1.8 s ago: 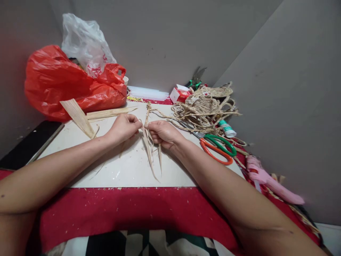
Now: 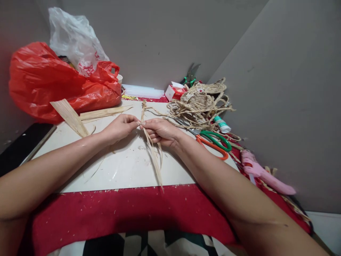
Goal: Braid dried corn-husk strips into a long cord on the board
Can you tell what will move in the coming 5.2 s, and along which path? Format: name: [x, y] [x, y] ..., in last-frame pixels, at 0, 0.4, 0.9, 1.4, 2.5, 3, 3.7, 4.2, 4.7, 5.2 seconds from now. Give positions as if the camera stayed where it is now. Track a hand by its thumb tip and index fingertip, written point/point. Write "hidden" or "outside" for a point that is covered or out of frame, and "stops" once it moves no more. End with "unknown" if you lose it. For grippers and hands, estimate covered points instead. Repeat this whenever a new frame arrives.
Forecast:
left hand: [141, 126]/[141, 129] [142, 127]/[136, 130] [144, 125]/[137, 129] [142, 129]/[138, 131] [142, 129]/[137, 131] [141, 129]/[136, 132] [138, 130]/[135, 135] [136, 138]/[137, 135] [146, 135]/[140, 141] [141, 133]/[141, 135]
right hand: [139, 126]/[145, 129] [140, 127]/[144, 131] [140, 127]/[143, 132] [146, 129]/[147, 135] [125, 154]/[134, 161] [138, 124]/[140, 132] [140, 129]/[142, 133] [138, 131]/[148, 133] unknown

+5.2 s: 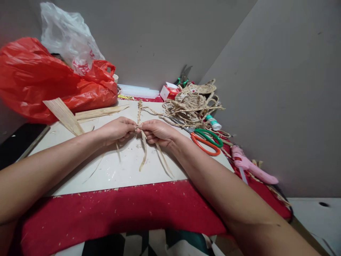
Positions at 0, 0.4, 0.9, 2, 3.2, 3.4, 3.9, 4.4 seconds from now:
left hand: [139, 131]/[139, 134] [136, 130]/[136, 135] [138, 131]/[136, 134] [139, 129]/[135, 132] [136, 131]/[131, 137] [136, 140]/[134, 141] [139, 130]/[138, 135] [138, 130]/[137, 135]
right hand: [138, 129]/[140, 132] [139, 131]/[140, 136] [141, 132]/[143, 138] [129, 144]/[141, 154] [137, 128]/[139, 133] [135, 130]/[146, 133] [137, 128]/[141, 130] [137, 130]/[139, 135]

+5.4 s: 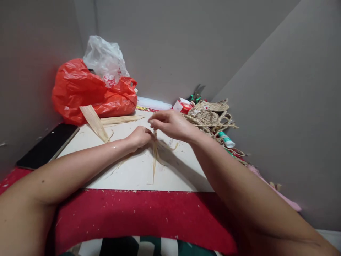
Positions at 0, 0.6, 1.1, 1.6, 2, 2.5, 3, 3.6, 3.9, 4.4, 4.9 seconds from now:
narrow curled corn-husk strip: [110, 137] [108, 135] [168, 109] [164, 145] [163, 147] [173, 148] [173, 157] [174, 159] [175, 158] [174, 153] [166, 147]
right hand: [152, 124]/[149, 127] [109, 125]/[109, 125] [157, 100]/[162, 98] [161, 140]/[166, 143] [162, 142]/[165, 142] [169, 137]/[169, 134] [157, 140]/[159, 136] [160, 138]/[161, 143] [159, 139]/[161, 143] [159, 140]/[162, 141] [161, 140]/[167, 145]

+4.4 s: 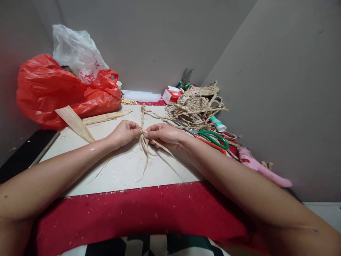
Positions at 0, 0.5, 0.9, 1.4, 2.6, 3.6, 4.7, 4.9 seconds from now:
narrow curled corn-husk strip: [161, 146] [153, 141] hidden hidden hidden hidden hidden hidden
right hand: [144, 136]/[147, 136] [146, 135]/[152, 139] [146, 134]/[152, 135] [144, 133]/[153, 139] [141, 140]/[140, 140] [151, 193]/[155, 191] [143, 131]/[146, 136] [142, 134]/[144, 138]

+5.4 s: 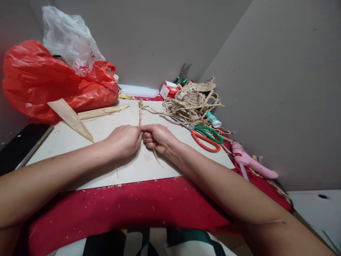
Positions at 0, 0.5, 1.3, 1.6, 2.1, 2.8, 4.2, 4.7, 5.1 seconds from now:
left hand: [141, 137]/[139, 141] [142, 131]/[140, 135] [140, 131]/[142, 137] [140, 131]/[140, 136] [142, 132]/[140, 136] [143, 132]/[135, 135] [137, 131]/[135, 138] [138, 143]/[138, 142] [154, 202]/[147, 202]
right hand: [140, 129]/[148, 132] [140, 130]/[144, 133] [141, 131]/[143, 135] [143, 132]/[144, 138] [146, 133]/[149, 139] unknown

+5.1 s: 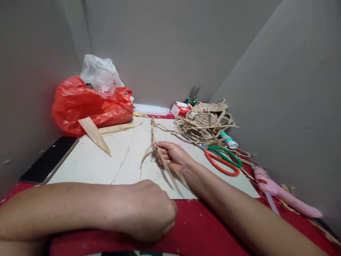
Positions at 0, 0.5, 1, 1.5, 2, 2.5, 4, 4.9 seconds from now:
thin corn-husk sliver: [121, 165] [121, 165] [122, 160] [148, 167] hidden hidden hidden hidden
left hand: [169, 223]/[161, 221] [134, 143]/[128, 145] [131, 147]/[130, 148] [159, 147]/[154, 143] [157, 147]/[154, 147] [155, 149]/[155, 150] [161, 151]/[152, 152] [156, 151]/[155, 152]
right hand: [155, 146]/[159, 148] [154, 145]/[156, 147] [154, 146]/[156, 148] [154, 145]/[159, 148] [157, 146]/[162, 149] [158, 147]/[161, 150] [159, 152]/[160, 157] [155, 155]/[154, 160]

